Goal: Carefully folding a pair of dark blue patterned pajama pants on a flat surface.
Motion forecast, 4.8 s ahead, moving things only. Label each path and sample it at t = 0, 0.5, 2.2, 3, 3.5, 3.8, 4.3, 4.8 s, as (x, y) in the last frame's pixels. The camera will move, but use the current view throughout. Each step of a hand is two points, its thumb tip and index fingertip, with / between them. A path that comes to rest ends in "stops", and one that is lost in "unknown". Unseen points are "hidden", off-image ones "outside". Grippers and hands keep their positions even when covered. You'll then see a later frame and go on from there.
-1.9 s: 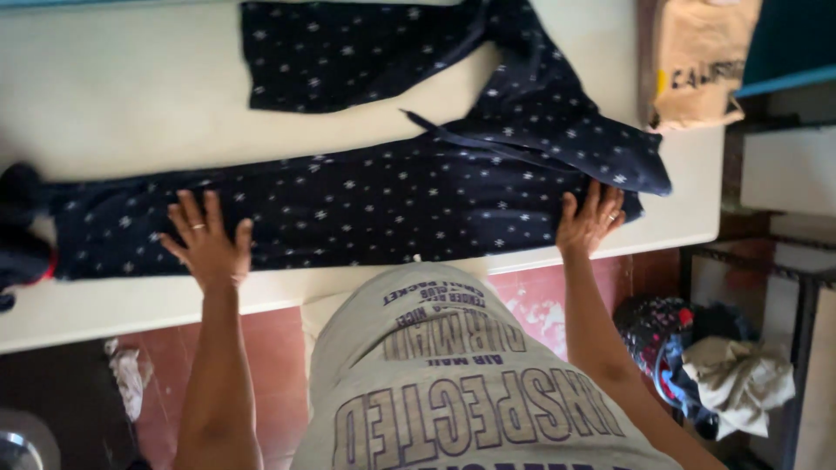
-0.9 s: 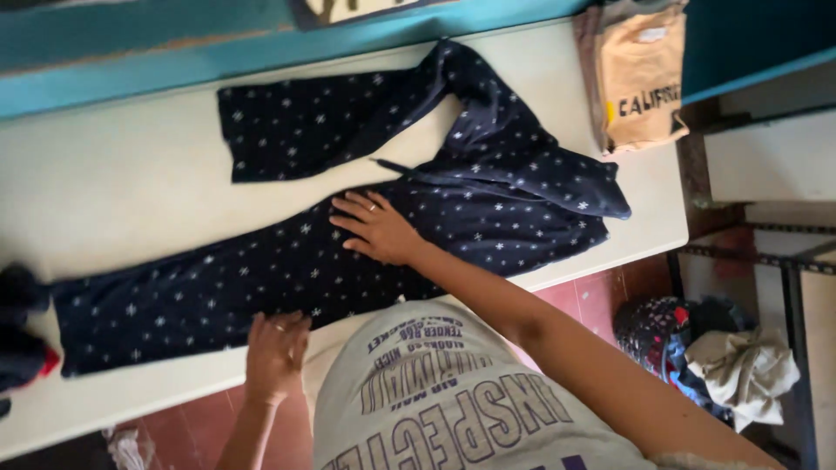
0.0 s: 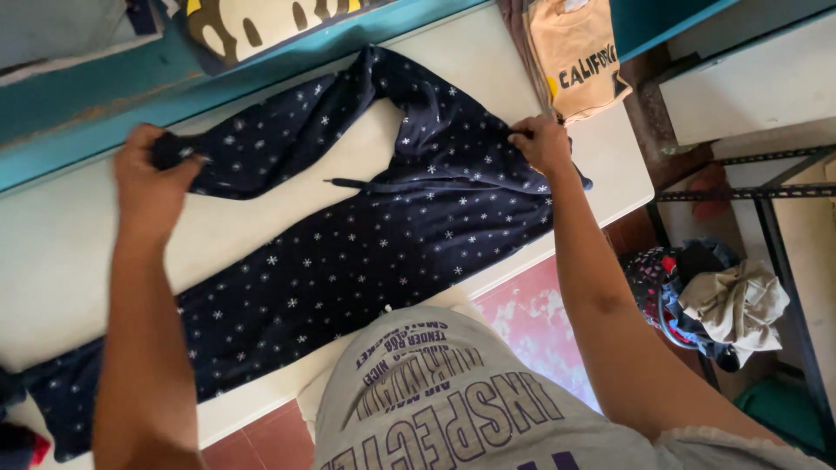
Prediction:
dark blue snowflake-patterned pajama pants: (359, 242) (332, 273) (260, 304) (333, 272) (338, 268) (312, 282) (312, 293) (312, 293)
left hand: (196, 160)/(175, 148) (64, 444)/(49, 435) outside (115, 426)/(92, 420) (104, 387)/(81, 403) (56, 401)/(48, 405) (110, 381)/(53, 394) (114, 368)/(82, 383)
right hand: (512, 138)/(517, 127) (511, 253)/(511, 249) (466, 256)/(455, 248) (492, 203)/(506, 177) (489, 201)/(506, 175) (489, 200)/(506, 175) (499, 195)/(513, 173) (433, 176)/(436, 165)

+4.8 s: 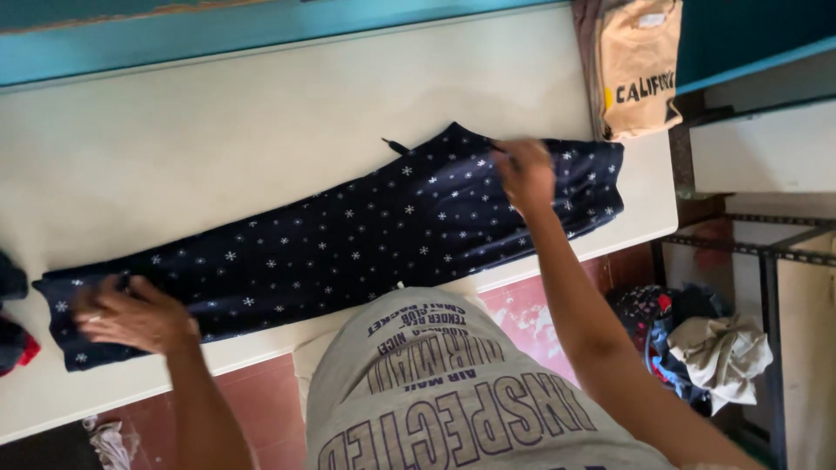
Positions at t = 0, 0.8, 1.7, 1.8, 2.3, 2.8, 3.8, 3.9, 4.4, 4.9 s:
dark blue snowflake-patterned pajama pants: (353, 242) (353, 242) (360, 233) (362, 236) (345, 240) (341, 240) (326, 237) (323, 238) (336, 240) (336, 240)
left hand: (133, 278)/(97, 285) (141, 281)/(83, 287) (465, 257)/(461, 250) (457, 240)/(455, 238) (459, 258)/(460, 258) (469, 253)/(484, 223) (437, 138)/(418, 147) (429, 133)/(415, 144) (432, 175)/(427, 141) (215, 292)/(160, 288)
right hand: (493, 157)/(499, 146) (446, 164)/(453, 141) (594, 177)/(579, 177) (597, 161)/(577, 160) (583, 225)/(573, 222) (519, 206)/(540, 181) (577, 176)/(586, 185) (583, 179)/(588, 186) (541, 187)/(553, 170) (523, 175)/(534, 151)

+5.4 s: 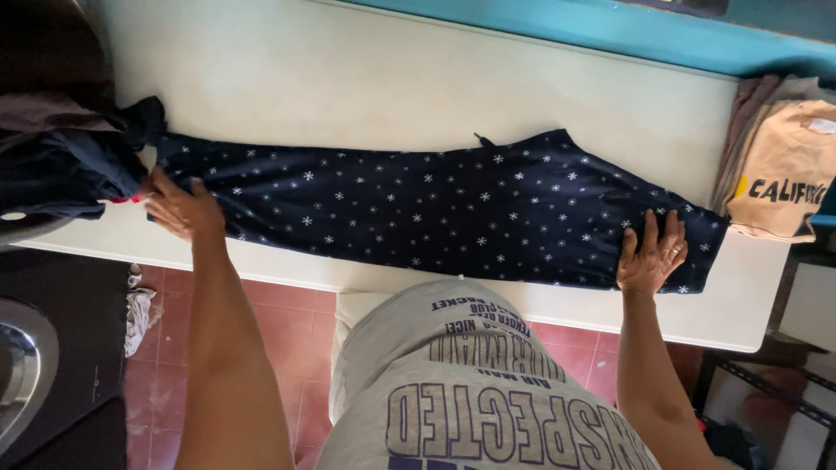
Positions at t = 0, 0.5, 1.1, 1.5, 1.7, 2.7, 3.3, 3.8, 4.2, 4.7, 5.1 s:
dark blue snowflake-patterned pajama pants: (428, 213) (428, 213) (438, 213) (448, 180) (450, 157) (449, 168) (445, 171) (446, 171) (466, 177) stops
left hand: (199, 181)/(153, 170) (184, 184)/(162, 171) (272, 192)/(264, 173) (196, 169)/(181, 151) (178, 154)/(167, 147) (310, 120)/(287, 90) (521, 276)/(549, 268) (523, 265)/(535, 263) (524, 267)/(534, 266) stops
right hand: (628, 229)/(649, 212) (645, 231)/(668, 216) (658, 221)/(674, 186) (698, 224)/(718, 211) (737, 231)/(761, 230) (697, 250)/(709, 246) (685, 238)/(699, 240) (674, 242)/(693, 244) (692, 242)/(710, 232) (727, 243)/(712, 256) (704, 239)/(708, 247)

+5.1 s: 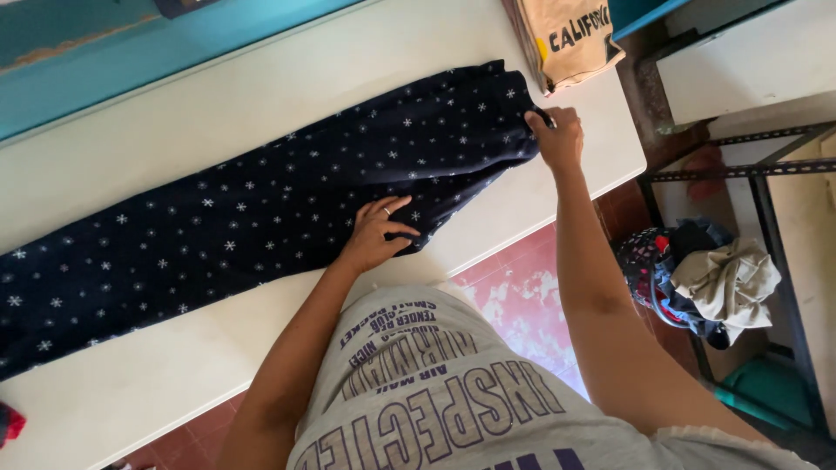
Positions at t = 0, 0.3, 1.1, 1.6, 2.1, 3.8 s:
dark blue snowflake-patterned pajama pants: (255, 218) (249, 218) (189, 255) (189, 255) (189, 255) (219, 186)
left hand: (406, 245)/(415, 238) (404, 245)/(414, 239) (321, 165)/(313, 158) (289, 143)/(287, 138) (186, 279)/(138, 271) (8, 387)/outside
right hand: (531, 112)/(541, 116) (514, 87)/(527, 91) (434, 143)/(444, 112) (439, 162)/(463, 122) (436, 153)/(457, 115) (516, 87)/(512, 76)

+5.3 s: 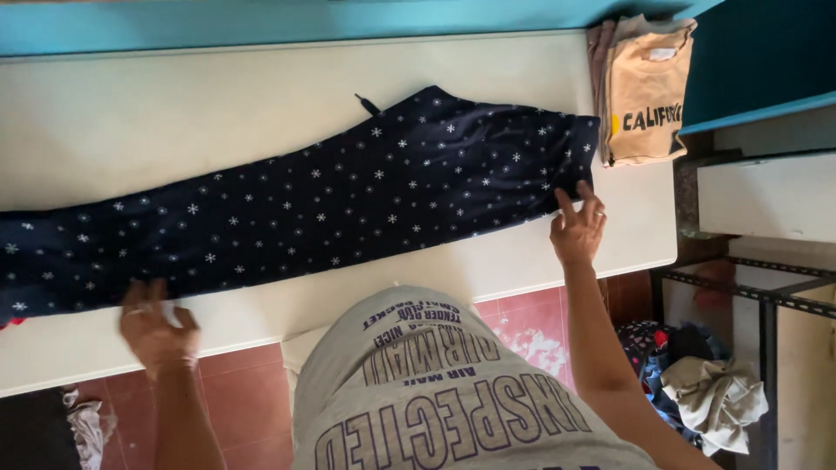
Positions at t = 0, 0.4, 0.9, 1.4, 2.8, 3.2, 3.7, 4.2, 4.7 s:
dark blue snowflake-patterned pajama pants: (307, 209) (313, 203) (326, 205) (356, 203) (399, 191) (399, 191) (400, 190) (407, 187) (401, 192)
left hand: (171, 303)/(139, 285) (139, 289)/(141, 269) (104, 298)/(98, 291) (61, 295)/(69, 307) (347, 245)/(329, 204) (357, 263)/(352, 219) (268, 269)/(254, 257) (345, 292)/(354, 286) (277, 261)/(243, 249)
right hand: (562, 218)/(561, 190) (569, 197)/(570, 176) (582, 186)/(580, 172) (590, 188)/(588, 177) (447, 217)/(441, 203) (428, 218)/(423, 206) (383, 222)/(386, 209) (325, 237)/(340, 219) (266, 257)/(254, 222)

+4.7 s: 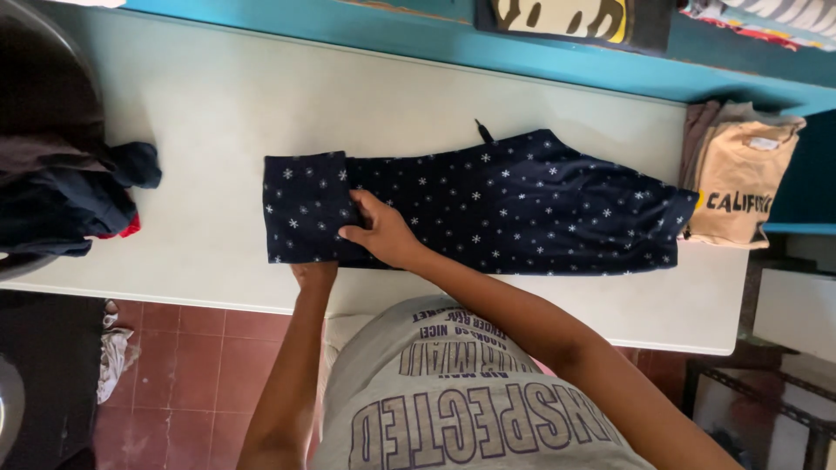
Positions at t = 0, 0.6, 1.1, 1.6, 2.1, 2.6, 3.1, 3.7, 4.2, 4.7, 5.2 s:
dark blue snowflake-patterned pajama pants: (470, 209) (468, 211) (454, 211) (469, 216) (507, 218) (510, 223) (512, 220) (480, 188) (446, 172) (453, 177) (422, 202)
left hand: (336, 238)/(310, 218) (325, 267)/(315, 257) (295, 242)/(257, 229) (325, 228)/(306, 208) (453, 265)/(461, 234) (428, 259)/(431, 242) (389, 248)/(389, 232) (377, 190)/(352, 170) (368, 187)/(343, 189) (385, 211)/(385, 205) (380, 210)/(376, 167)
right hand: (342, 231)/(341, 196) (354, 237)/(364, 223) (356, 235)/(363, 198) (329, 242)/(325, 215) (595, 234)/(585, 221) (625, 249)/(626, 253) (623, 208)/(636, 196) (409, 172)/(384, 162) (567, 235)/(576, 221) (537, 246)/(540, 234) (521, 226)/(520, 216)

